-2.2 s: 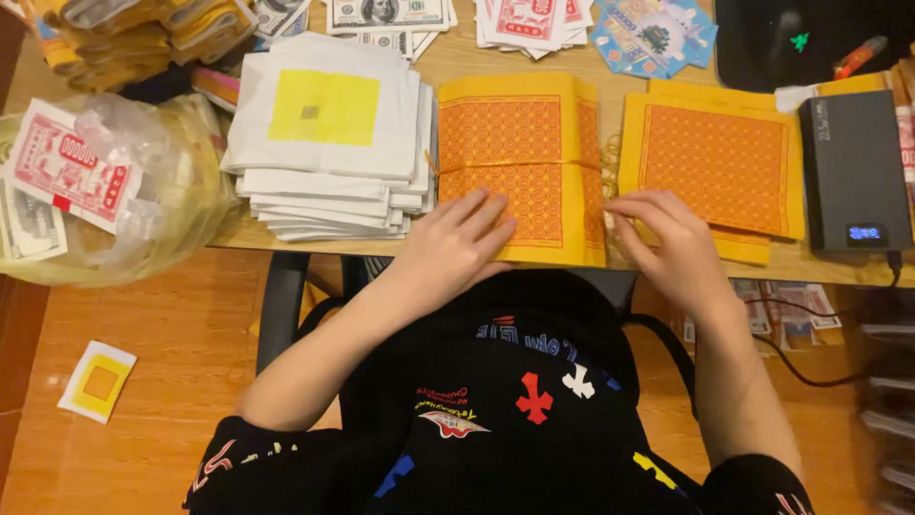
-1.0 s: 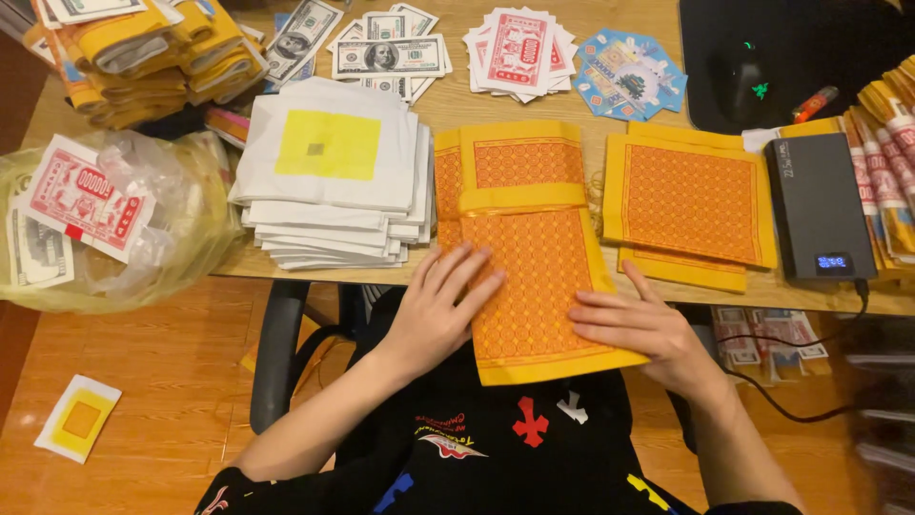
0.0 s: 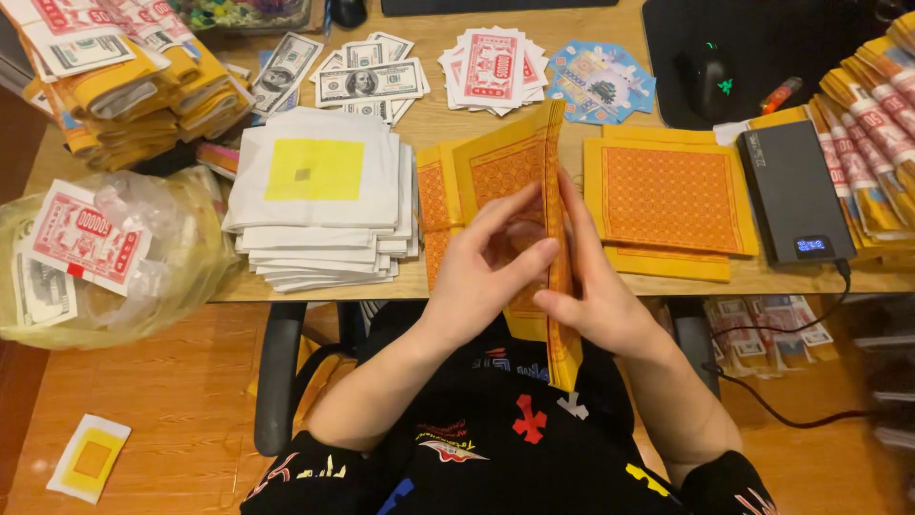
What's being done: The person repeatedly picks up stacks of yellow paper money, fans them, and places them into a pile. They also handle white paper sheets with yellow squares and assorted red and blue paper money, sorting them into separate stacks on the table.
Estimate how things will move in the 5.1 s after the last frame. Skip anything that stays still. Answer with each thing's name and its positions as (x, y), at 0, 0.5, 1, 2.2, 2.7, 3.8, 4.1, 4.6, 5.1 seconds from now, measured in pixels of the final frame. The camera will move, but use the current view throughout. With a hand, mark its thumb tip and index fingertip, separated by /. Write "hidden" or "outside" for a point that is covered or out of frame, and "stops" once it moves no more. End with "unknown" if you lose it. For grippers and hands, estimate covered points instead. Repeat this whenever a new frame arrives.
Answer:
yellow joss paper stack: (540, 236) (542, 233) (528, 233) (527, 234) (528, 236) (465, 202) (404, 207) (453, 141) (667, 187)
yellow joss paper stack: hidden hidden hidden hidden hidden (641, 193) (672, 208) (662, 257) (662, 257)
left hand: (554, 250)/(540, 188) (551, 242)/(531, 176) (545, 241)/(523, 173) (554, 248)/(512, 162) (547, 249)/(508, 165) (443, 197)/(435, 149) (366, 189)/(348, 143) (463, 241)/(488, 206) (545, 277)/(566, 248)
right hand: (539, 295)/(573, 170) (548, 274)/(567, 176) (543, 275)/(557, 186) (543, 277)/(558, 181) (555, 269)/(547, 198) (709, 178)/(714, 137) (722, 195)/(733, 165) (756, 153)/(734, 146) (743, 197)/(740, 178)

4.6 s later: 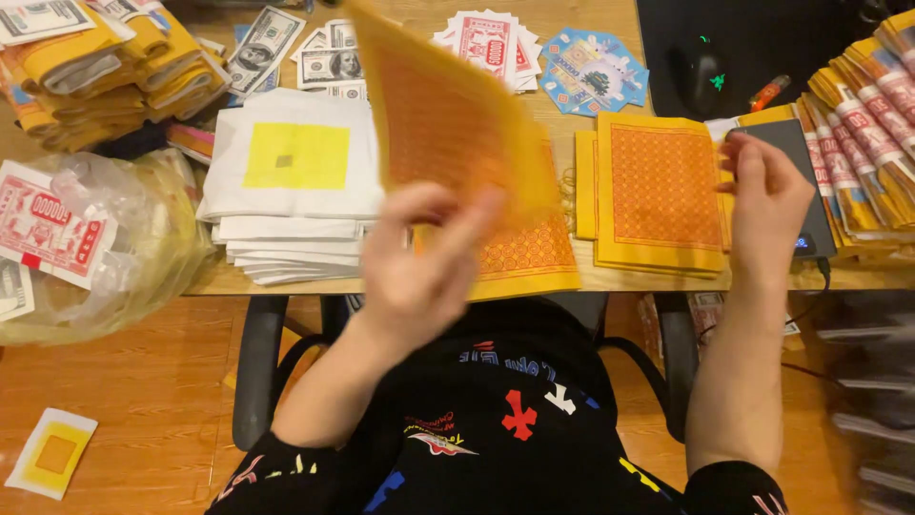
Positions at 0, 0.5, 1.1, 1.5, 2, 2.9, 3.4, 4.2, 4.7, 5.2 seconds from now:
yellow joss paper stack: (450, 126) (659, 179) (658, 185) (658, 185) (658, 185) (658, 185) (658, 185) (658, 185) (658, 185) hidden
yellow joss paper stack: (515, 246) (515, 246) (515, 246) (490, 213) (600, 300) (511, 237) (504, 242) (507, 242) (507, 240) (378, 218)
left hand: (458, 233)/(486, 197) (537, 270)/(560, 241) (487, 294)/(490, 264) (488, 290)/(491, 281) (514, 304)/(519, 278) (521, 235)/(513, 214) (519, 241)/(510, 211) (513, 230)/(515, 203) (525, 240)/(503, 207) (357, 193)/(362, 182)
right hand: (750, 148)/(727, 140) (732, 192)/(730, 172) (715, 184)/(726, 149) (528, 308)/(513, 266) (653, 336)/(710, 264) (520, 259)/(545, 184) (533, 259)/(553, 195) (545, 252)/(555, 195) (522, 266)/(546, 196) (712, 179)/(716, 144)

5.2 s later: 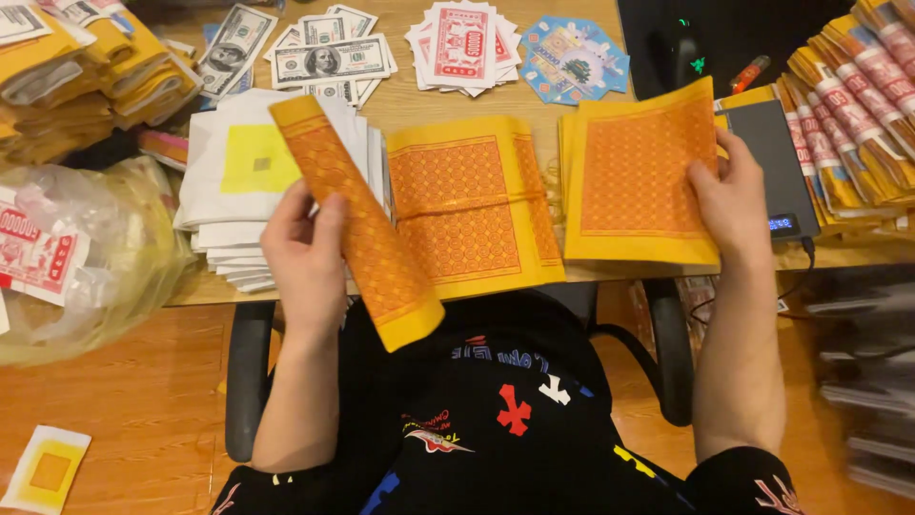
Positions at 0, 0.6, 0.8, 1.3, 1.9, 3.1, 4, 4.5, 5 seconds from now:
yellow joss paper stack: (357, 222) (494, 184) (527, 224) (656, 165) (649, 175) stops
yellow joss paper stack: (643, 175) (656, 158) (656, 158) (656, 158) hidden hidden hidden hidden hidden
yellow joss paper stack: (460, 205) (460, 205) (460, 205) (460, 205) (463, 190) (493, 240) (517, 231) stops
left hand: (335, 196)/(341, 184) (516, 253)/(541, 226) (574, 283)/(594, 277) (498, 297)/(505, 253) (479, 258)/(493, 245) (475, 248)/(482, 205) (522, 267)/(498, 179) (498, 249)/(488, 182) (491, 249)/(490, 180)
right hand: (696, 165)/(698, 130) (693, 149)/(634, 144) (592, 226)/(581, 183) (717, 173)/(722, 148) (570, 247)/(552, 213) (476, 304)/(499, 208) (522, 236)/(520, 196) (517, 235)/(514, 197) (515, 242)/(516, 196)

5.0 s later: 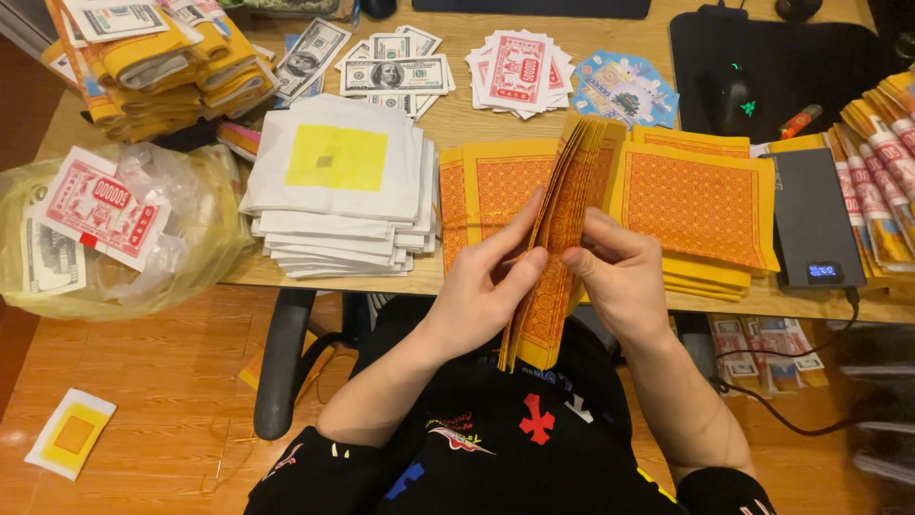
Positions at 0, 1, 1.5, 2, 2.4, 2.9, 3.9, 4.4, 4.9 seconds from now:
yellow joss paper stack: (559, 240) (450, 208) (560, 191) (700, 214) (693, 198) stops
yellow joss paper stack: hidden (540, 194) (540, 194) (540, 194) (540, 194) (526, 196) (554, 236) (610, 209) (595, 164)
left hand: (537, 252)/(542, 189) (429, 199)/(436, 172) (507, 268)/(525, 212) (571, 311)/(595, 259) (537, 305)/(544, 263) (531, 274)/(542, 262) (479, 262)/(491, 203) (542, 173)/(523, 145) (594, 230)/(590, 209)
right hand: (558, 251)/(562, 208) (763, 188)/(766, 171) (760, 174)/(755, 166) (772, 180)/(775, 189) (774, 167)/(792, 159) (608, 269)/(594, 228) (599, 271)/(586, 252) (646, 251)/(656, 216) (564, 253)/(626, 164)

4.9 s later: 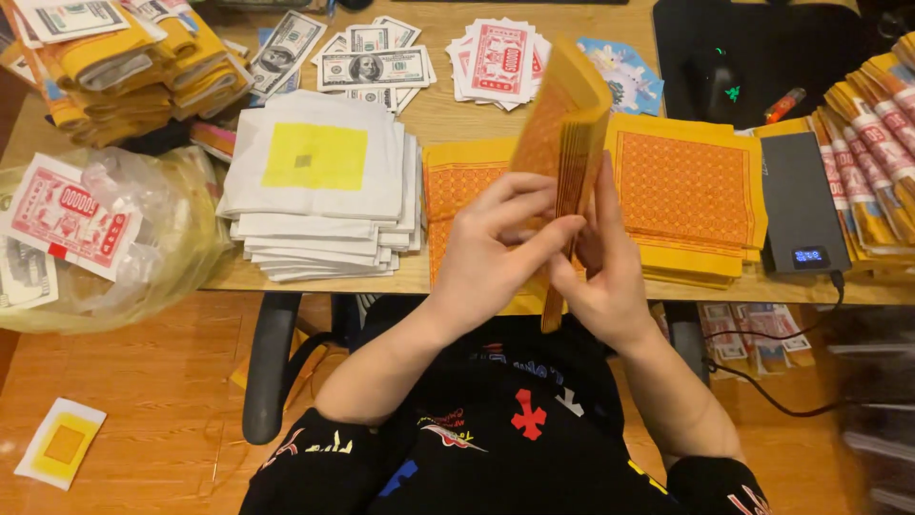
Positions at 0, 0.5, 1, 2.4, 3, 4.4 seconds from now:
yellow joss paper stack: (565, 172) (534, 226) (538, 226) (442, 187) (577, 223) (666, 176)
yellow joss paper stack: hidden hidden hidden (685, 185) (693, 158) (693, 158)
yellow joss paper stack: hidden hidden hidden (506, 216) (506, 216) (489, 205)
left hand: (576, 227)/(571, 206) (567, 228)/(557, 195) (568, 226)/(556, 189) (422, 171)/(431, 164) (607, 278)/(643, 266) (506, 297)/(513, 269)
right hand: (547, 250)/(606, 158) (570, 239)/(592, 172) (579, 237)/(584, 172) (732, 168)/(753, 136) (653, 216)/(646, 197) (592, 258)/(569, 220)

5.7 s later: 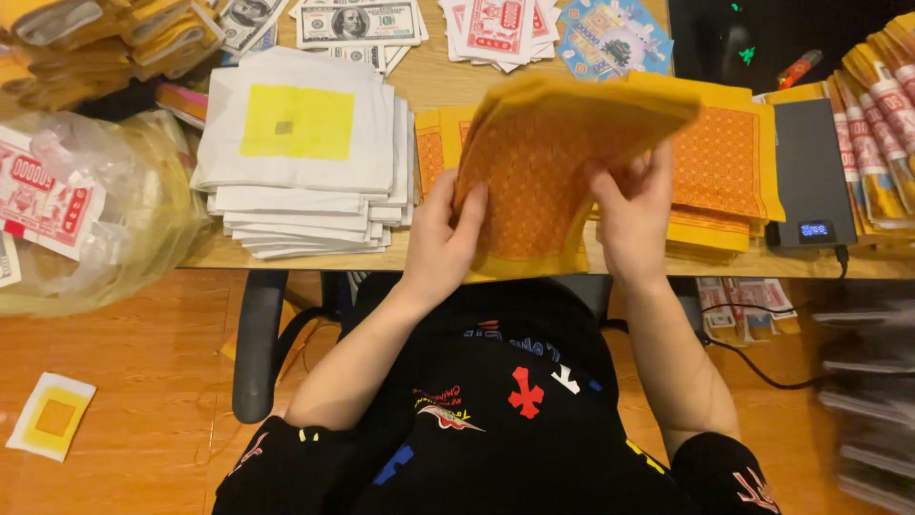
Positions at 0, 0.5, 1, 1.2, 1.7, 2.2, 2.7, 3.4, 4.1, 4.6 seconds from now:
yellow joss paper stack: (558, 172) (551, 145) (565, 198) (562, 196) (560, 199) (559, 200) (557, 201) (487, 157) (583, 151) (692, 156)
yellow joss paper stack: hidden hidden hidden hidden hidden hidden hidden (668, 147) (701, 131) (701, 131)
left hand: (473, 194)/(478, 172) (557, 227)/(556, 153) (553, 234)/(543, 154) (551, 232)/(542, 157) (545, 231)/(541, 158) (534, 226)/(539, 161) (533, 229)/(537, 161) (440, 169)/(429, 122) (539, 235)/(577, 202) (547, 284)/(561, 237)
right hand: (590, 160)/(644, 106) (563, 208)/(573, 165) (546, 208)/(566, 151) (550, 205)/(568, 155) (558, 211)/(572, 162) (554, 212)/(568, 157) (543, 214)/(559, 156) (757, 132)/(782, 86) (754, 134)/(692, 140) (771, 148)/(785, 126)

